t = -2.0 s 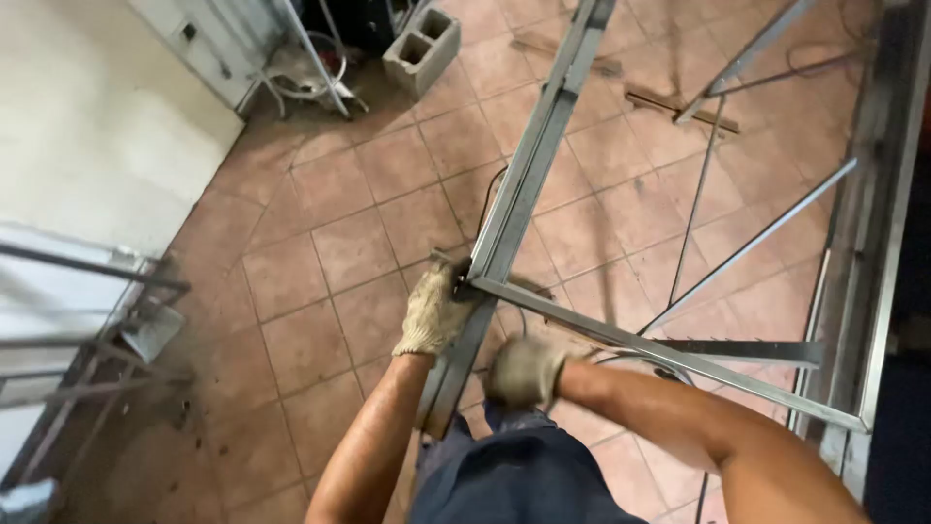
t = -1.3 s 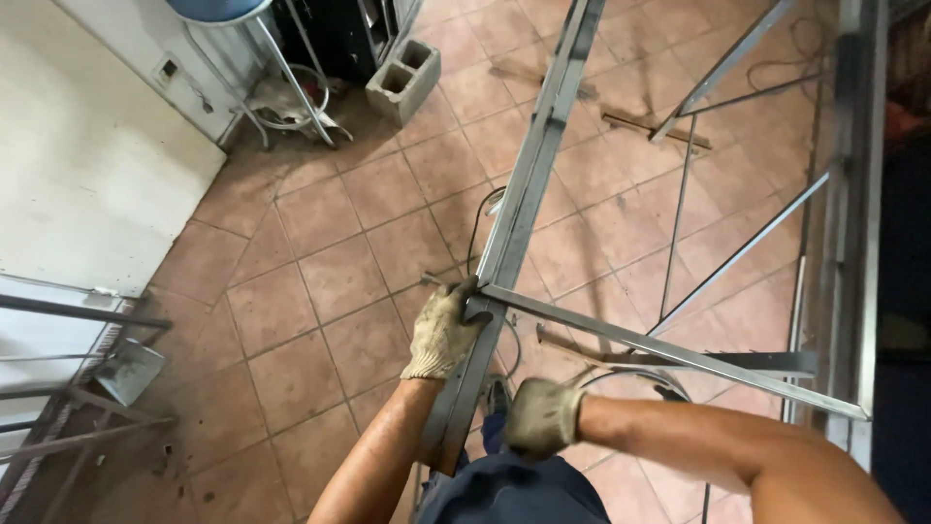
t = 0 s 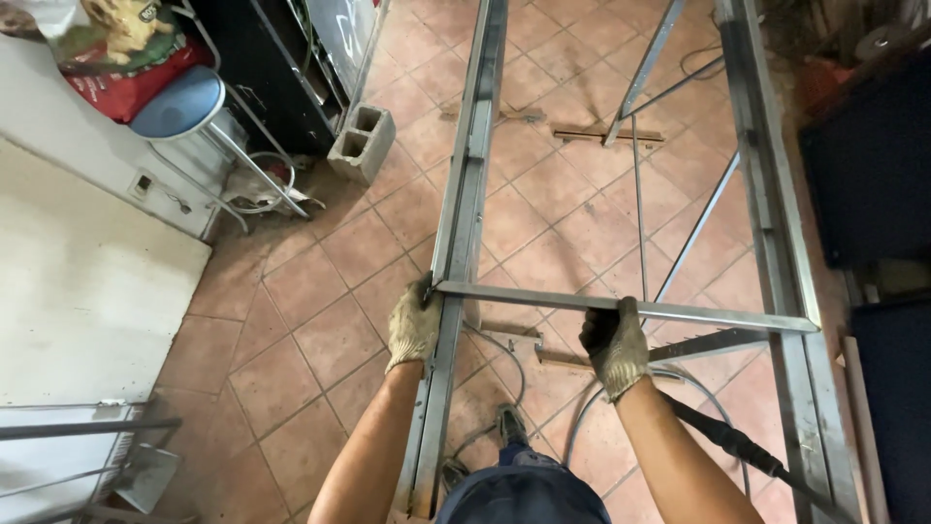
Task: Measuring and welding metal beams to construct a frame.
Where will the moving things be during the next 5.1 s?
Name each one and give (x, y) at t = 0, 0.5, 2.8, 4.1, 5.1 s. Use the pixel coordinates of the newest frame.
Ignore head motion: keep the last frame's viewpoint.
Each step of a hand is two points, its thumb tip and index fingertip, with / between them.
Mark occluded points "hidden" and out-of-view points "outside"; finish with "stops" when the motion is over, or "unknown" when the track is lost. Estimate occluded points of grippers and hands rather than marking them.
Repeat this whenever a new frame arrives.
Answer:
rectangular steel tube frame: (623, 306) (611, 294) (613, 351) hidden hidden
left hand: (437, 290)/(433, 274) (446, 279)/(430, 263) (442, 317)/(431, 296) outside outside
right hand: (620, 294)/(602, 305) (642, 285)/(624, 299) (759, 306)/(789, 297) outside outside

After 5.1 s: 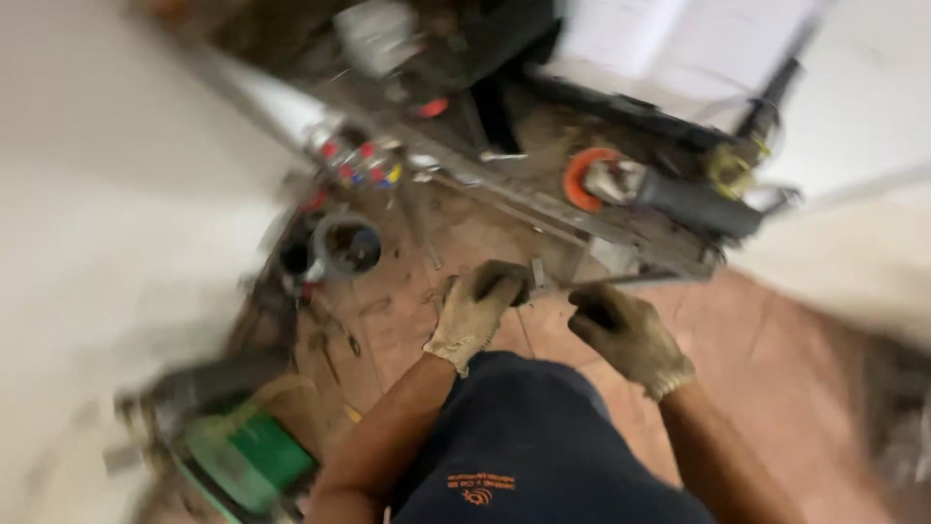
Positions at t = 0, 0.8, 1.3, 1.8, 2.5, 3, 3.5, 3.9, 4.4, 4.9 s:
yellow tape measure: (732, 169) (727, 162) (760, 156) (882, 283) outside outside outside outside outside outside
left hand: (527, 278)/(532, 274) (611, 190)/(608, 201) (692, 209)/(687, 213) (815, 275)/(825, 252) outside outside outside outside outside outside
right hand: (567, 321)/(572, 293) (722, 188)/(754, 154) (743, 169)/(767, 121) (873, 276)/(895, 254) outside outside outside outside outside outside

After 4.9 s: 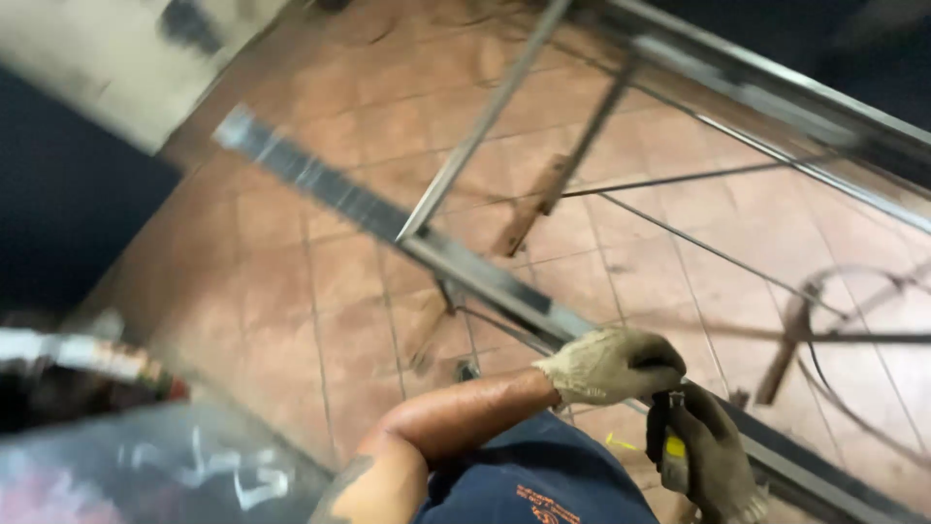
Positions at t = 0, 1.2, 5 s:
rectangular steel tube frame: (713, 422) (777, 463) outside
left hand: (675, 377)/(677, 374) (917, 245)/(903, 225) (884, 119)/(889, 100)
right hand: (671, 401)/(664, 402) (801, 494)/(804, 487) unknown

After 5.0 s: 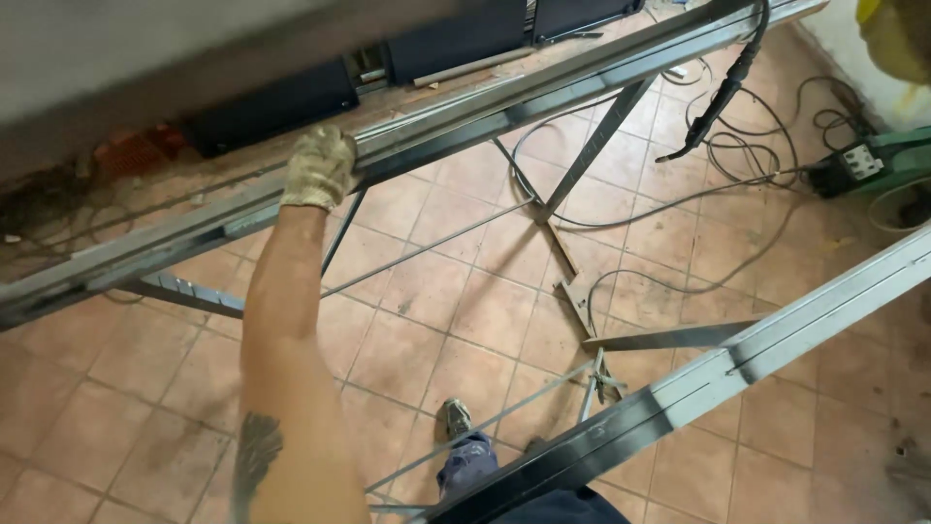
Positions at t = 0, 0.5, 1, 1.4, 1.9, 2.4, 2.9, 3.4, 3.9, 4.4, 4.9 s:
rectangular steel tube frame: (422, 124) (425, 134) (544, 456) (524, 466) (526, 451) (500, 462) stops
yellow tape measure: hidden hidden hidden hidden (652, 510) outside outside outside outside outside outside
left hand: (357, 164)/(344, 150) (441, 209)/(417, 170) outside outside outside/(502, 515) outside outside outside (88, 481)/(118, 479) (221, 519)/(250, 519) outside

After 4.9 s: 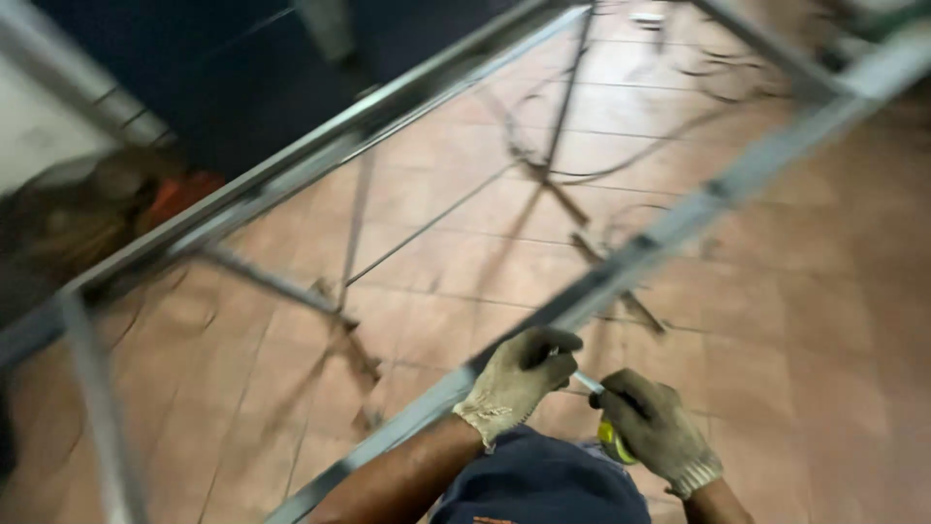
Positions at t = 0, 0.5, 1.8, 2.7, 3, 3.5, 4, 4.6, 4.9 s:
yellow tape measure: (615, 441) outside outside outside outside (926, 315) (694, 314) (551, 390) (538, 401)
left hand: (570, 362)/(580, 345) outside outside outside outside (788, 425)/(782, 410) (546, 390)/(557, 382) (405, 447)/(430, 444) (395, 457)/(419, 452)
right hand: (606, 396)/(599, 403) outside outside outside outside (858, 307)/(849, 306) (649, 304)/(645, 299) (511, 377)/(522, 371) (503, 387)/(518, 386)

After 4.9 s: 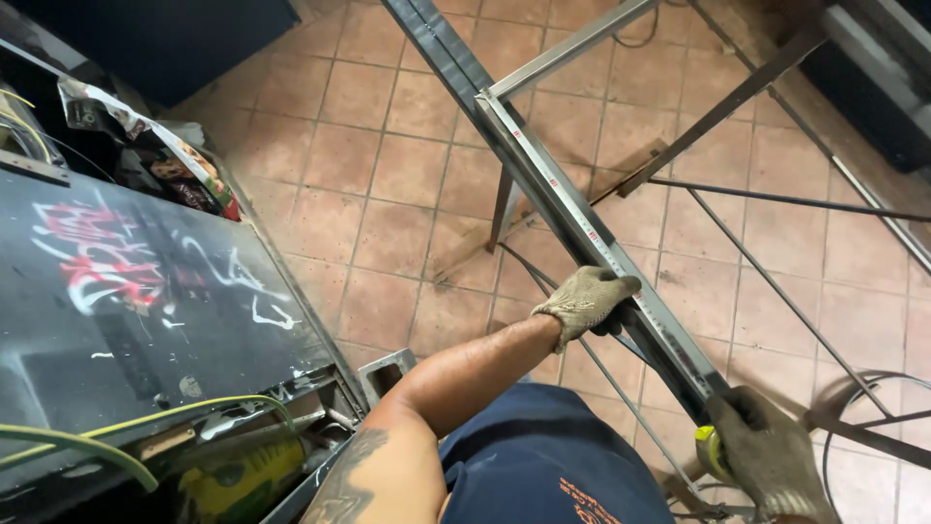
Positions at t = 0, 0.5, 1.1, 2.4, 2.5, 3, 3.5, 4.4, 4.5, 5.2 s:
yellow tape measure: (713, 448) (765, 505) outside outside outside outside outside outside outside outside
left hand: (635, 283)/(635, 306) (698, 358)/(684, 385) outside outside outside outside outside outside outside outside
right hand: (714, 404)/(706, 417) (761, 468)/(761, 461) outside outside outside outside outside outside outside outside

